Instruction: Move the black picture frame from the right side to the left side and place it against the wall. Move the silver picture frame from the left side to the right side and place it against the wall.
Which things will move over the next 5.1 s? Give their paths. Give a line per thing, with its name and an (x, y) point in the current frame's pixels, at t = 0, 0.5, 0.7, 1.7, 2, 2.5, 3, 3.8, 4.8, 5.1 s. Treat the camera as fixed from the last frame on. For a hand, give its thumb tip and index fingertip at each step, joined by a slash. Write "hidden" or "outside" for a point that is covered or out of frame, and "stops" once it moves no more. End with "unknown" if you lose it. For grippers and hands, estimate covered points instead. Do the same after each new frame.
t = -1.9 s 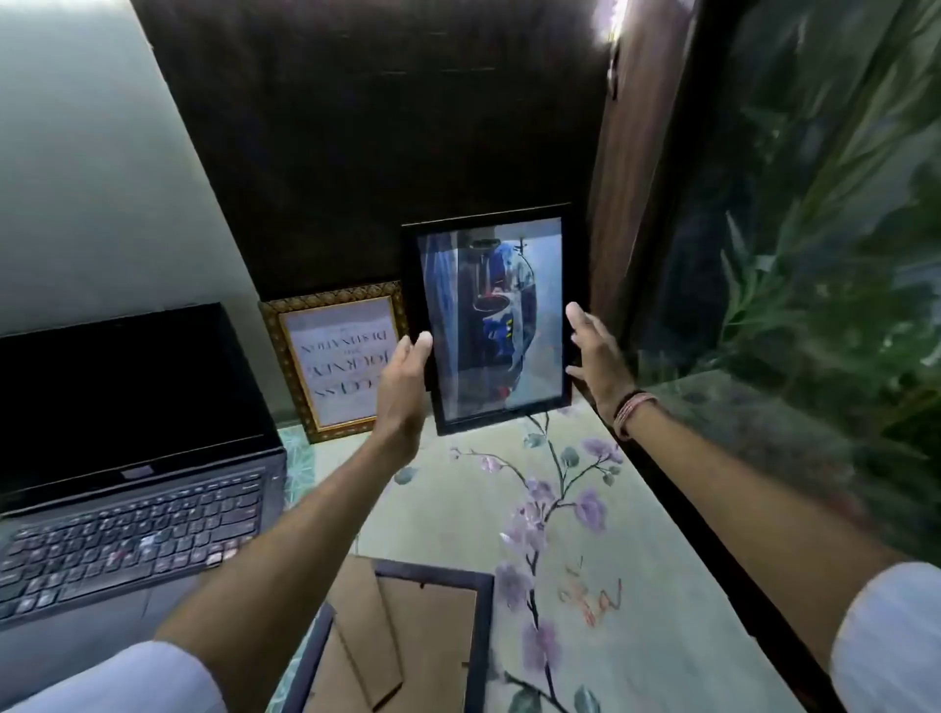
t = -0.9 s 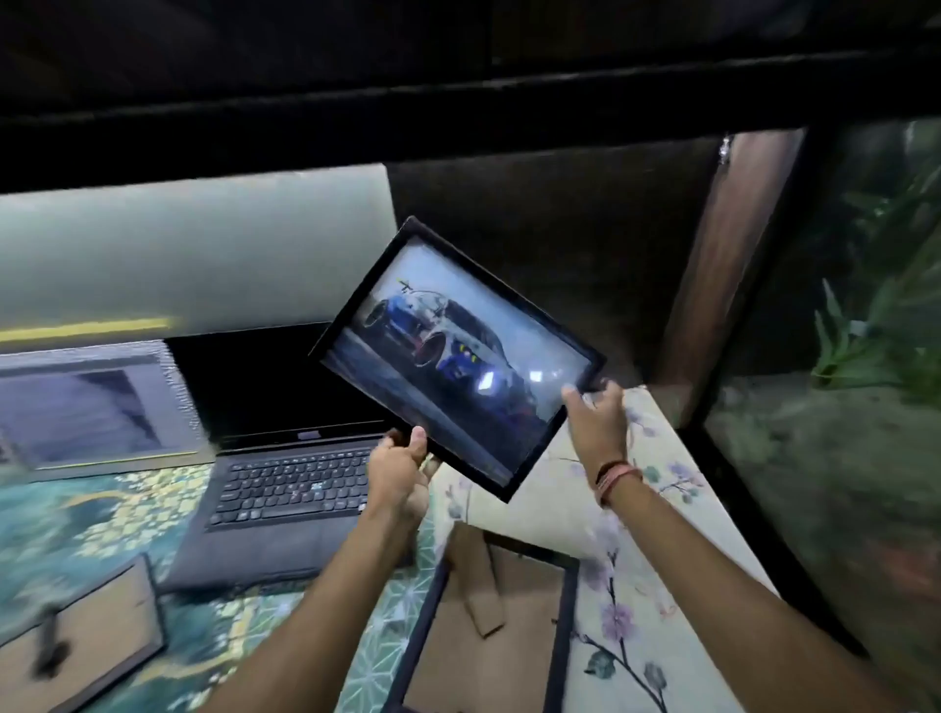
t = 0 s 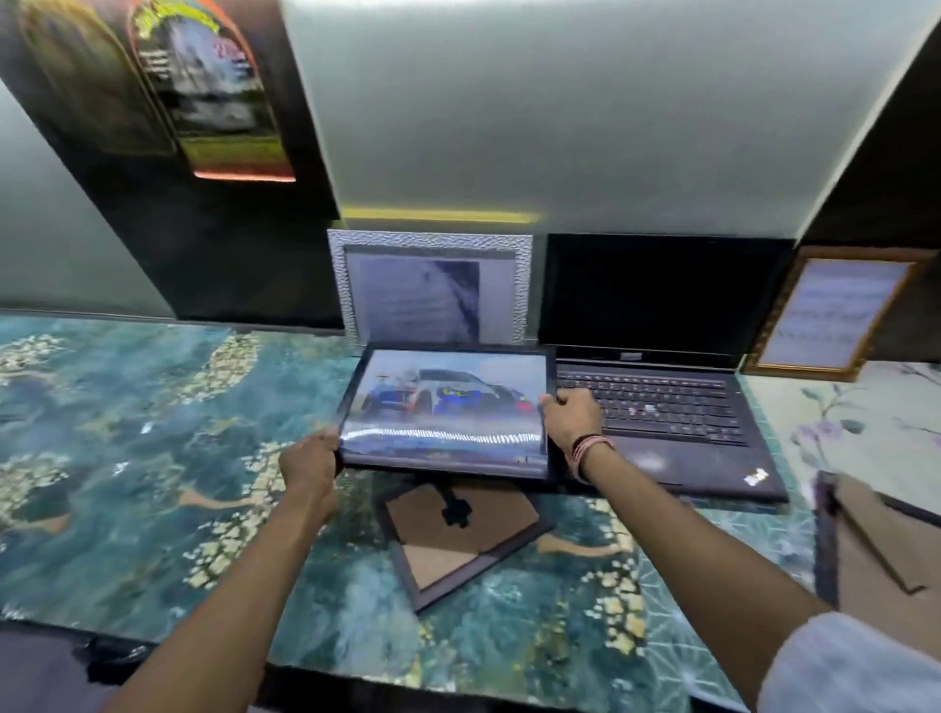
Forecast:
black frame with race car picture: (448, 409) (422, 437) (429, 436) (419, 430) stops
silver textured picture frame: (434, 294) (434, 294) (434, 294) (425, 281) (496, 283) (762, 309) outside outside outside outside
left hand: (341, 439)/(345, 434) (309, 455)/(318, 465) (320, 441)/(319, 448) (324, 289)/(319, 280) (398, 312)/(392, 316) (712, 356)/(721, 342) (931, 331)/outside (924, 310)/(915, 321) (722, 335)/(718, 363) (526, 349)/(519, 374)
right hand: (544, 400)/(556, 418) (500, 429)/(510, 442) (504, 416)/(512, 416) (520, 279)/(507, 287) (596, 327)/(587, 325) (932, 386)/outside outside outside (749, 369)/(742, 348) (583, 380)/(574, 365)

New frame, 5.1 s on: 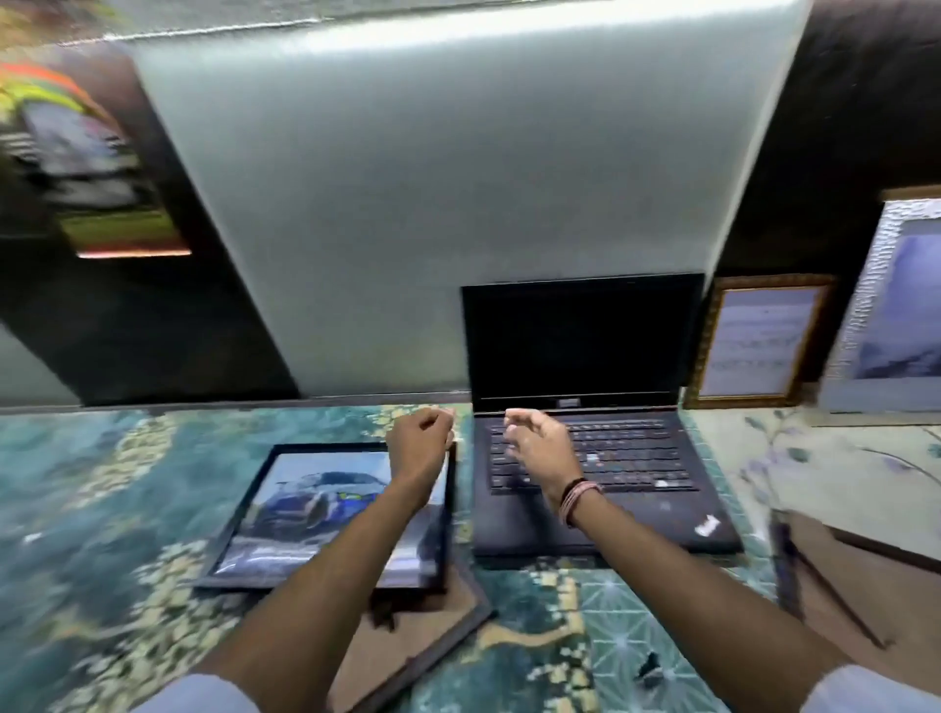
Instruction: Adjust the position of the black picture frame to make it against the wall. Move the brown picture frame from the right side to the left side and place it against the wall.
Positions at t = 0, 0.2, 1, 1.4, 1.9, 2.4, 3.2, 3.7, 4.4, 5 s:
black frame with race car picture: (335, 510) (335, 510) (349, 459) (363, 367) (367, 360) stops
brown ornate 'Success' frame: (756, 341) (756, 341) (756, 341) (756, 341) (756, 341) (756, 341) (756, 341) (756, 337) (729, 354) (505, 392)
left hand: (449, 410)/(445, 436) (343, 436)/(339, 466) (249, 442)/(249, 453) (252, 385)/(257, 368) (262, 387)/(257, 352) (299, 407)/(281, 383) (713, 408)/(724, 399) (729, 383)/(697, 356) (686, 412)/(685, 400) (394, 371)/(399, 364)
right hand: (512, 437)/(500, 423) (428, 457)/(421, 467) (421, 436)/(435, 436) (420, 365)/(436, 358) (417, 364)/(456, 333) (419, 393)/(437, 365) (806, 385)/(792, 378) (785, 392)/(799, 354) (775, 415)/(777, 424) (589, 353)/(573, 353)

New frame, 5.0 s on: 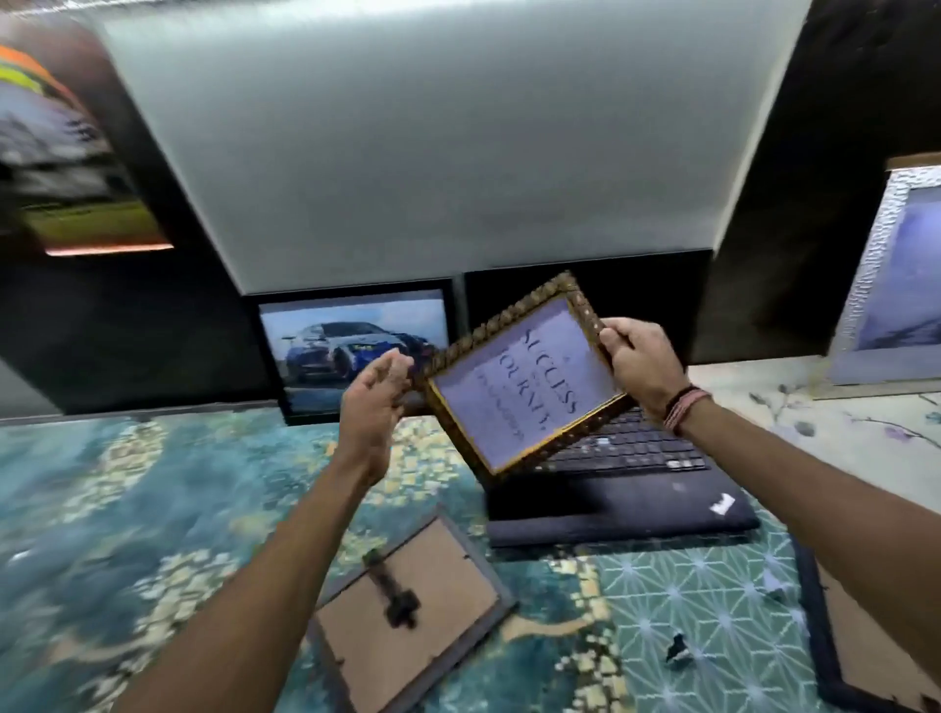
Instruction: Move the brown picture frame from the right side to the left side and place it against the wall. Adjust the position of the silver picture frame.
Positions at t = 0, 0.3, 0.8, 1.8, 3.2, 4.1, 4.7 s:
silver textured picture frame: (904, 279) (904, 279) (904, 279) (904, 279) (904, 279) (924, 276) (882, 271)
brown ornate 'Success' frame: (523, 379) (367, 410) (201, 412) (166, 370) (214, 378) hidden hidden
left hand: (404, 362)/(408, 354) (314, 395)/(334, 382) (160, 424)/(185, 412) (163, 405)/(149, 361) (502, 427)/(515, 424) (894, 361)/(876, 339) (829, 371)/(785, 328)
right hand: (604, 335)/(587, 336) (414, 332)/(410, 344) (285, 410)/(283, 404) (243, 407)/(252, 356) (571, 429)/(557, 418) outside outside/(926, 326)

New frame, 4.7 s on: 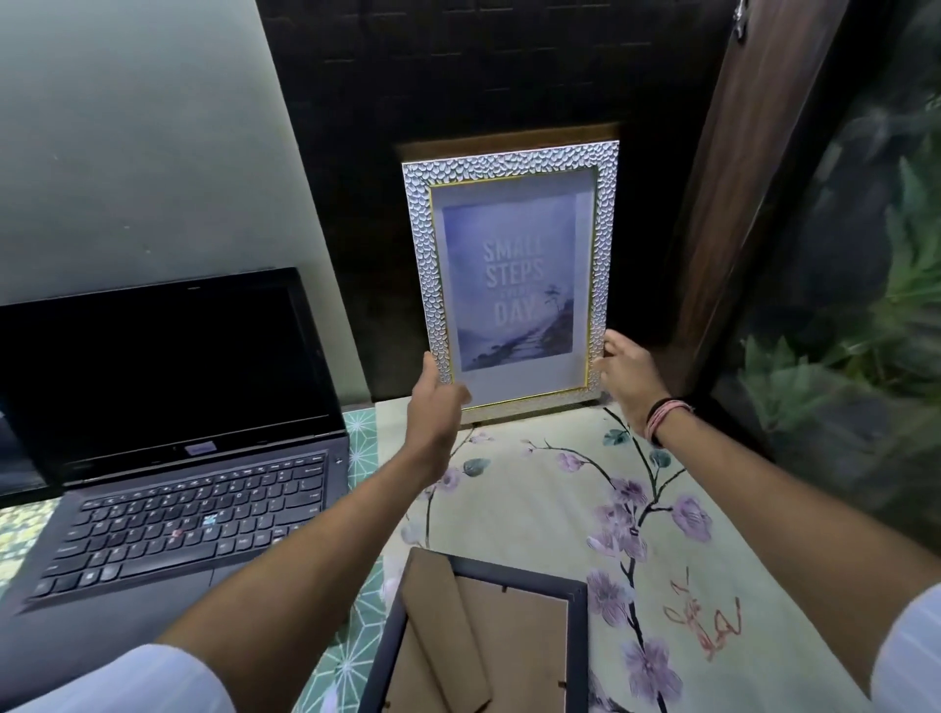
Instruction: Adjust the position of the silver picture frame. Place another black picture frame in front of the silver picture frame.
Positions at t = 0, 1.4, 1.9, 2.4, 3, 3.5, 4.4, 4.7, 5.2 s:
silver textured picture frame: (518, 282) (482, 299) stops
dark 'Stay Focused' frame: (482, 647) outside outside (539, 618) (525, 469) (529, 480) (517, 503) (534, 520) (534, 520)
left hand: (465, 401)/(445, 353) (392, 654)/(424, 625) outside/(401, 705) (372, 660)/(400, 626) (424, 571)/(451, 528) (424, 591)/(459, 532) (389, 636)/(426, 586) (371, 644)/(383, 570) outside/(25, 664)
right hand: (600, 368)/(587, 338) (565, 679)/(570, 621) outside (671, 697)/(630, 670) (610, 505)/(597, 492) (612, 528)/(613, 502) (601, 637)/(606, 605) (585, 705)/outside (83, 703)/outside

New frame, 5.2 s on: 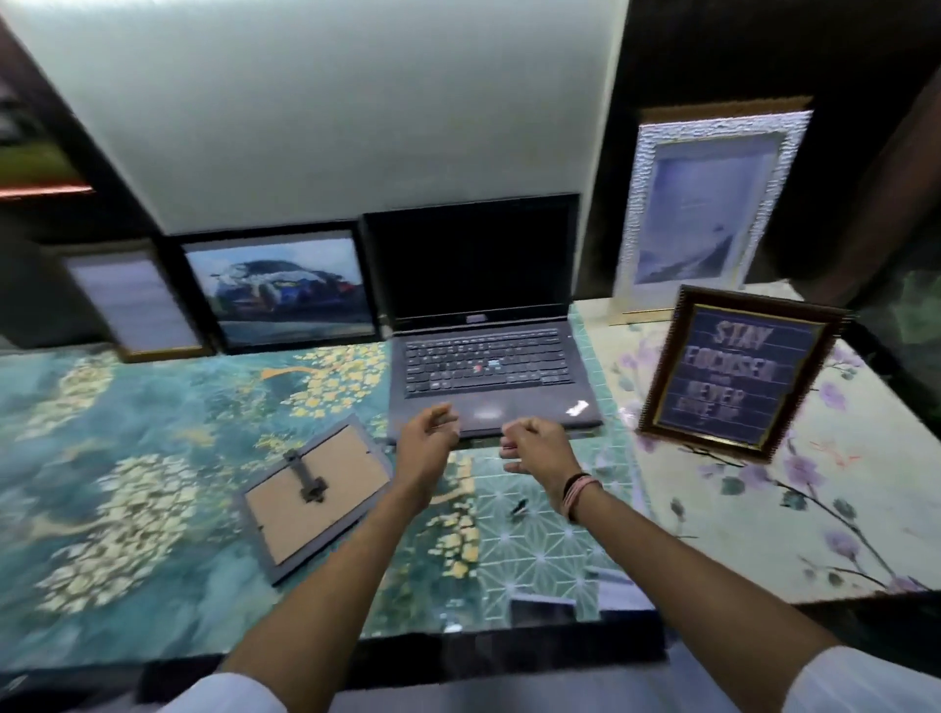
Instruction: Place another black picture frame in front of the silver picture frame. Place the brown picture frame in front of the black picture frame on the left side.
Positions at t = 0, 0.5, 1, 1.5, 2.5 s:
brown 'Great Things' frame: (316, 495) (334, 493) (338, 490) (311, 429) (308, 432)
left hand: (457, 433)/(449, 414) (268, 476)/(276, 450) (241, 502)/(257, 506) (218, 477)/(224, 472) (221, 480)/(231, 472)
right hand: (507, 428)/(502, 438) (388, 483)/(383, 481) (366, 465)/(375, 475) (347, 373)/(341, 394) (327, 414)/(347, 411)

